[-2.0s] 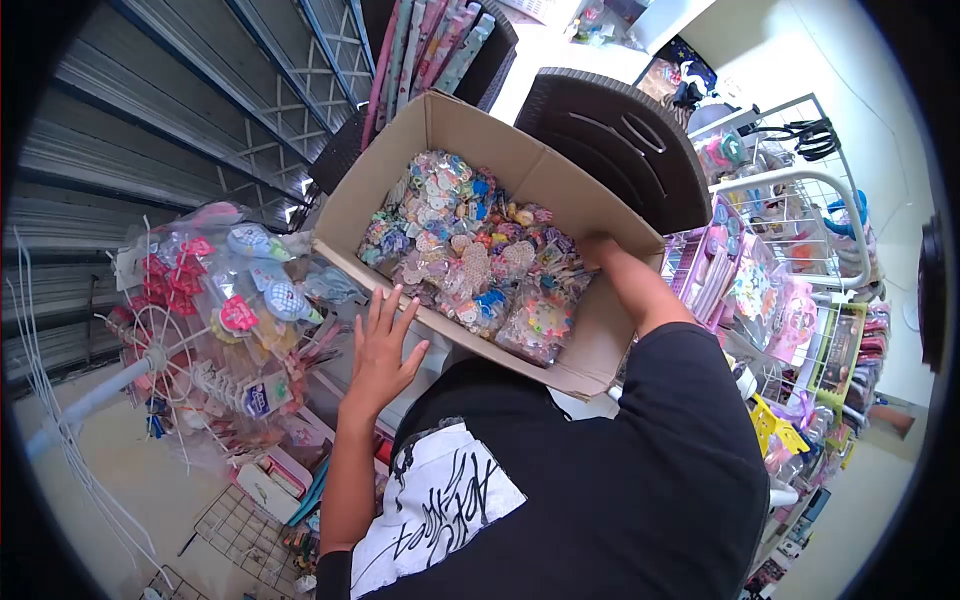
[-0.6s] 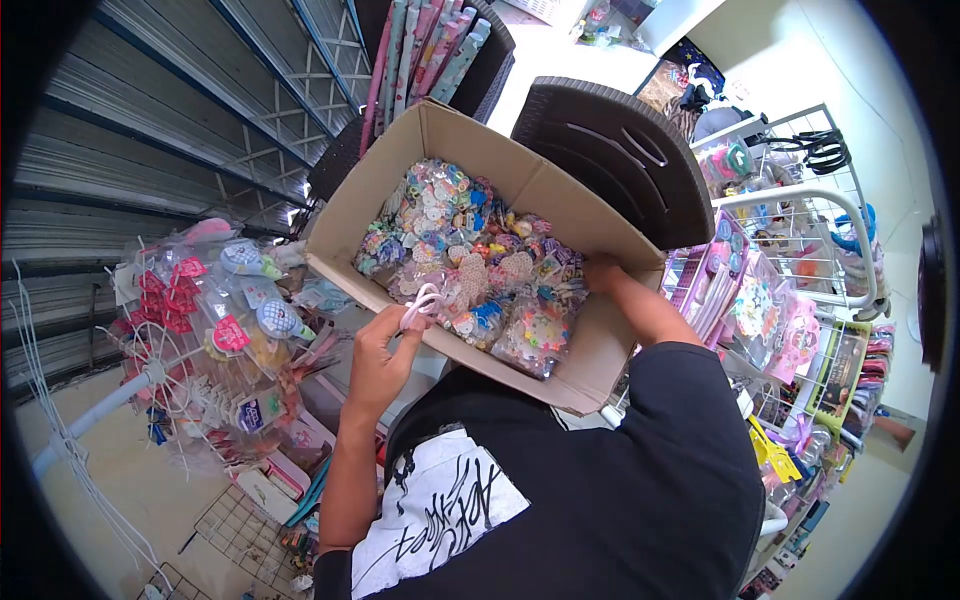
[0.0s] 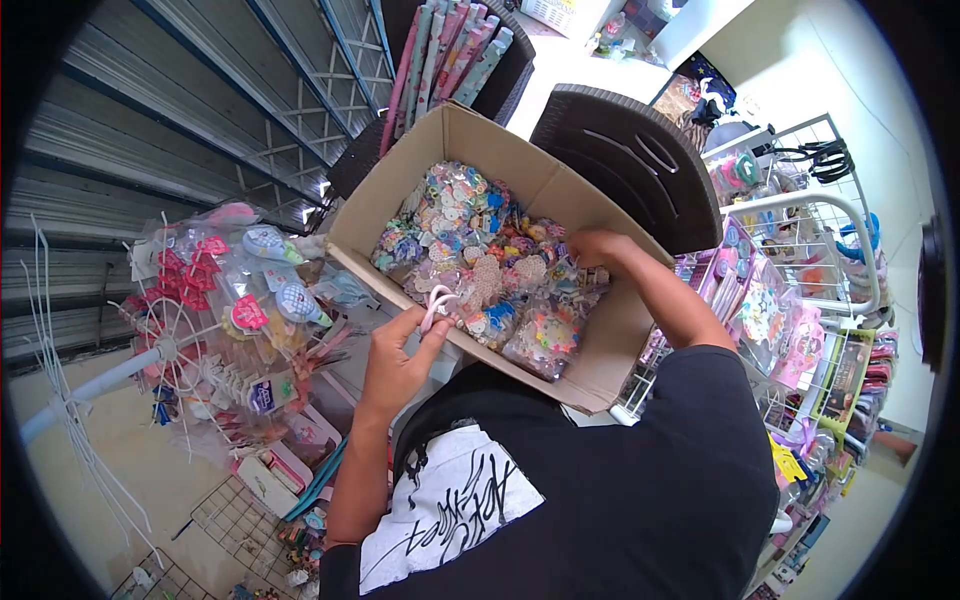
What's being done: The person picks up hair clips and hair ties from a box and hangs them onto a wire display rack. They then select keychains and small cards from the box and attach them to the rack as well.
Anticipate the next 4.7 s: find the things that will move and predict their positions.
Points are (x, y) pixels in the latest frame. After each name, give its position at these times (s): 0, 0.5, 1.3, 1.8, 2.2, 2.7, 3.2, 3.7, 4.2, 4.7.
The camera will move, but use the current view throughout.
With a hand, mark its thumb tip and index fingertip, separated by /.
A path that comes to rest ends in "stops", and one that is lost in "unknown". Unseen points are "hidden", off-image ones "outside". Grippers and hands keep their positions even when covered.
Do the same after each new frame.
pink loop strap keychain: (438, 306) (352, 410) (288, 590) outside outside outside outside outside outside outside
light blue loop strap keychain: hidden (460, 243) (288, 574) outside outside outside outside hidden hidden hidden
left hand: (440, 327)/(444, 327) (326, 429)/(364, 420) (293, 591)/(288, 581) outside outside outside outside outside outside outside
right hand: (583, 263)/(577, 259) (472, 244)/(453, 250) (297, 567)/(283, 559) outside/(286, 599) outside outside outside outside outside outside

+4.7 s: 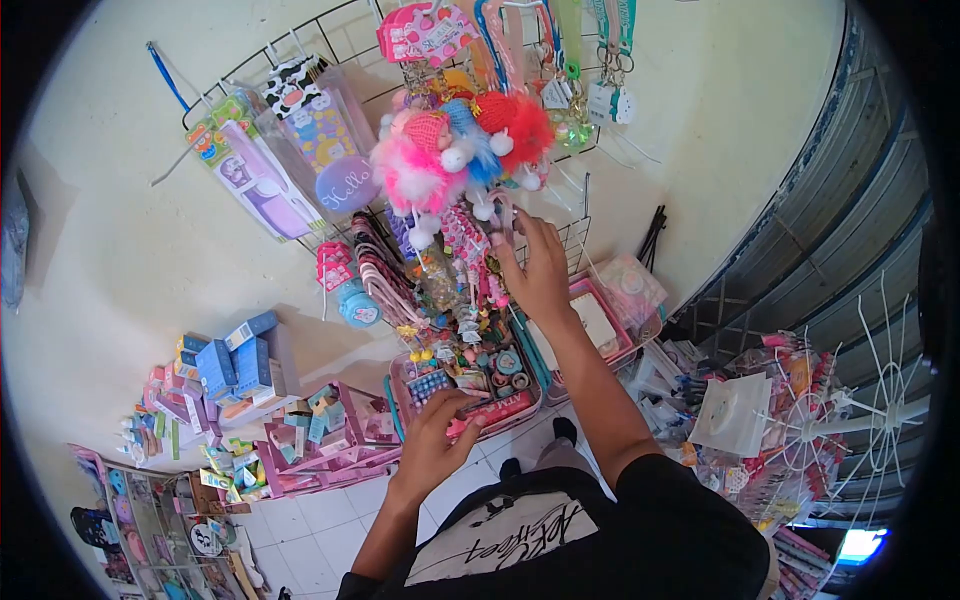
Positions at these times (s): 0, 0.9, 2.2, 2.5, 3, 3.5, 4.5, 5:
purple loop strap keychain: hidden hidden hidden outside outside (720, 597) (712, 599) (711, 599)
left hand: (480, 420)/(476, 401) (523, 496)/(531, 473) outside outside outside outside/(717, 594) outside/(711, 597) outside/(710, 596)
right hand: (505, 232)/(516, 211) (573, 453)/(575, 442) outside outside outside outside outside outside

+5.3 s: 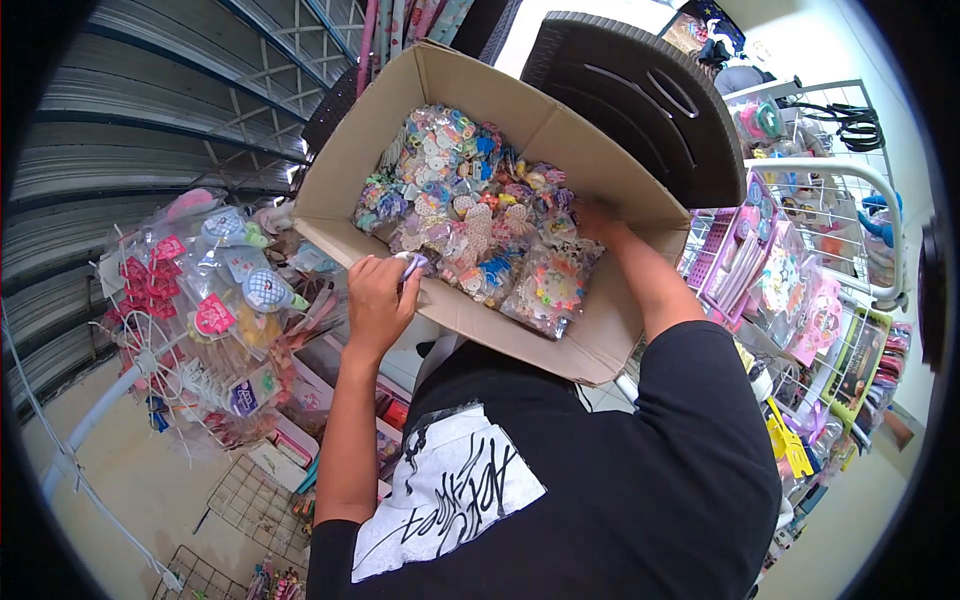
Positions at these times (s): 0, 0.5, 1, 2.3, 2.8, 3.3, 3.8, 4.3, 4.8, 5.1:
purple loop strap keychain: (413, 265) (413, 266) (363, 247) (268, 467) (288, 570) outside outside outside hidden hidden
left hand: (419, 272)/(405, 277) (419, 271)/(406, 276) (348, 261)/(366, 264) (278, 478)/(278, 469) (282, 576)/(285, 571) outside (329, 591)/(324, 584) (343, 587)/(338, 581) (341, 538)/(330, 520) (348, 490)/(338, 461)
right hand: (580, 227)/(574, 210) (561, 250)/(542, 232) (550, 297)/(526, 278) (312, 489)/(297, 462) (305, 564)/(286, 564) outside outside outside (346, 466)/(335, 449) (309, 346)/(308, 339)

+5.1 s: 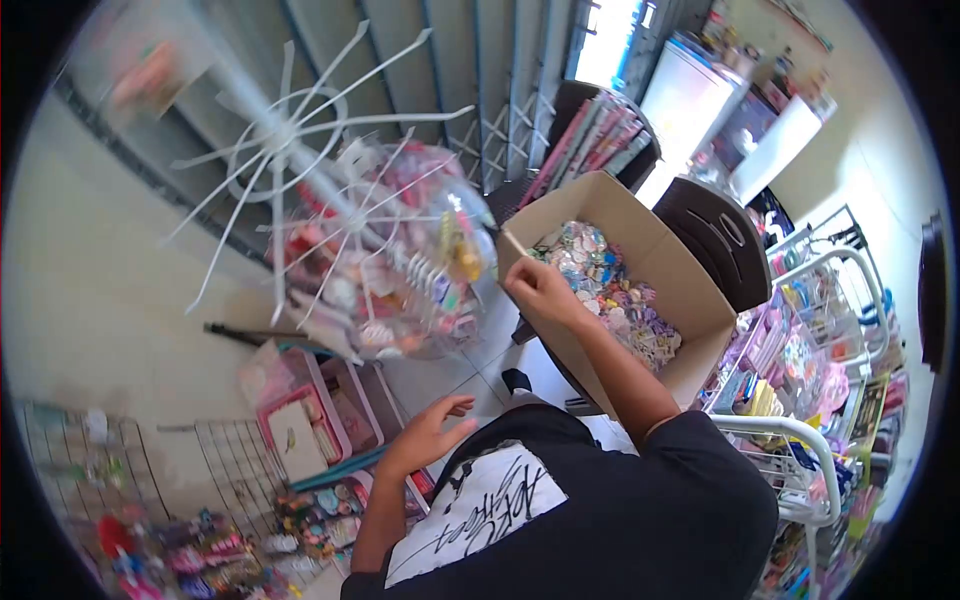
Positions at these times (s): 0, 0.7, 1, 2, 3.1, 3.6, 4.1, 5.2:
small white accessory card: hidden hidden hidden (566, 253) (516, 296) (430, 376) (317, 519) (289, 534)
small white accessory card: hidden hidden hidden hidden (572, 212) (449, 341) (317, 514) (169, 492)
left hand: (472, 422)/(469, 397) (549, 314)/(556, 286) (550, 312)/(557, 283) (568, 260)/(567, 271) (515, 302)/(523, 307) (434, 382)/(438, 383) (325, 521)/(334, 517) (294, 538)/(301, 532)
right hand: (514, 285)/(513, 283) (543, 244)/(549, 242) (542, 247)/(549, 235) (561, 219)/(556, 222) (580, 221)/(576, 226) (472, 342)/(469, 341) (322, 515)/(330, 512) (173, 489)/(176, 491)

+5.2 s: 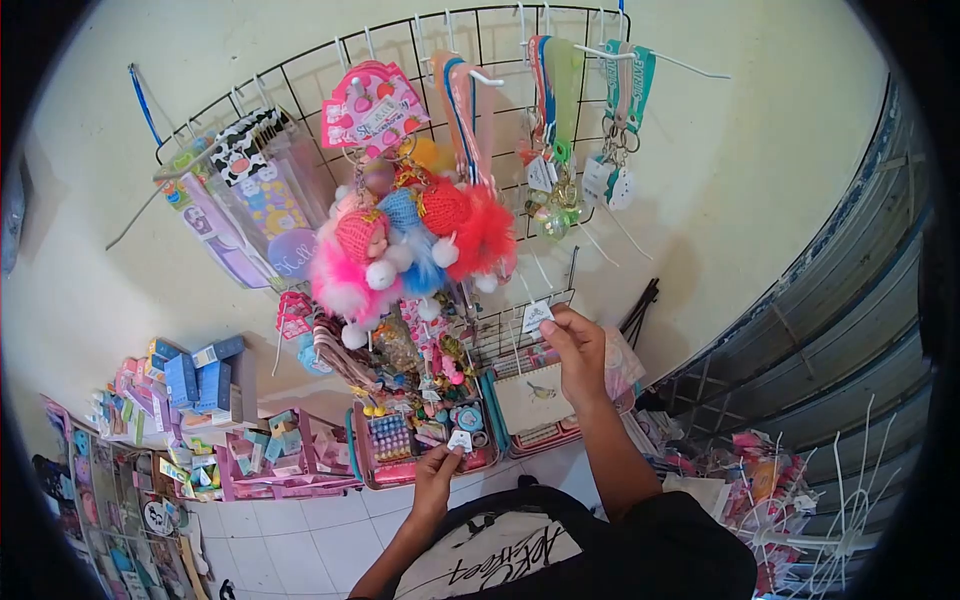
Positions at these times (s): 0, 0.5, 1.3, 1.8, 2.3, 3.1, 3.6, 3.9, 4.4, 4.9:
small white accessory card: (461, 441) (464, 439) (478, 420) (489, 441) (475, 442) (472, 443) (476, 447) (483, 425) (528, 354) (534, 311)
small white accessory card: (537, 316) (534, 288) hidden hidden hidden hidden hidden hidden hidden hidden
left hand: (457, 449)/(464, 457) (461, 446)/(468, 456) (473, 432)/(475, 433) (486, 451)/(488, 453) (472, 453)/(472, 453) (469, 452)/(471, 454) (473, 458)/(474, 459) (476, 437)/(480, 440) (516, 384)/(515, 371) (474, 437)/(472, 430)
right hand: (544, 327)/(539, 331) (525, 288)/(523, 294) (500, 441)/(488, 420) (517, 236)/(520, 224) (522, 218)/(524, 213) (529, 221)/(537, 204) (541, 249)/(544, 241) (518, 389)/(513, 384) (536, 368)/(535, 364) (547, 321)/(543, 321)

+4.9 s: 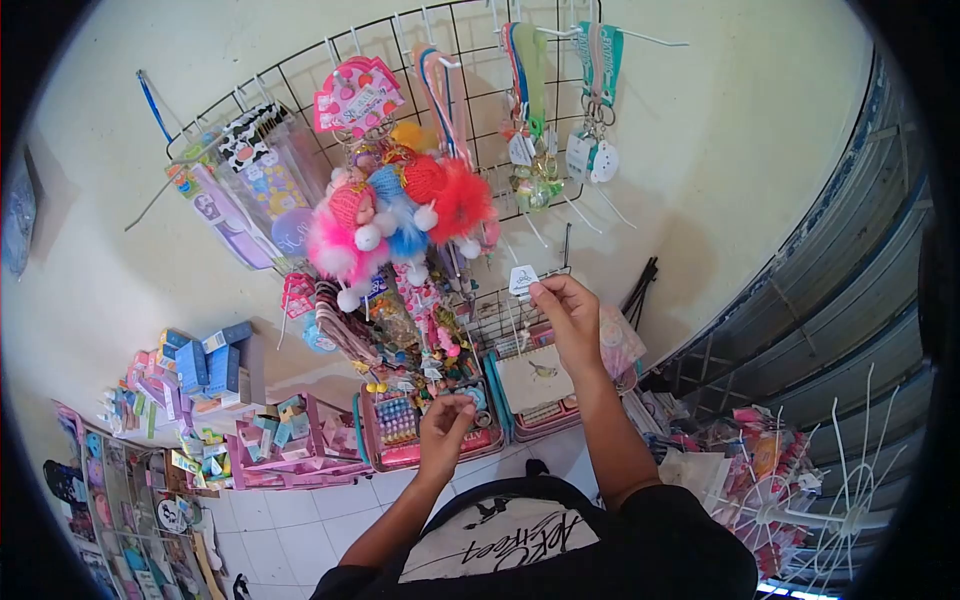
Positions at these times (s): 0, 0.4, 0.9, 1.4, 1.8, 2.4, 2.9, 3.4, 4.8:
small white accessory card: (522, 280) (515, 224) hidden hidden hidden hidden hidden hidden hidden
left hand: (471, 408)/(469, 402) (444, 433)/(443, 428) (434, 466)/(435, 460) (553, 576)/(561, 564) outside outside outside outside outside
right hand: (535, 289)/(531, 290) (497, 222)/(497, 222) (514, 325)/(516, 324) (570, 589)/(584, 575) outside outside outside outside outside

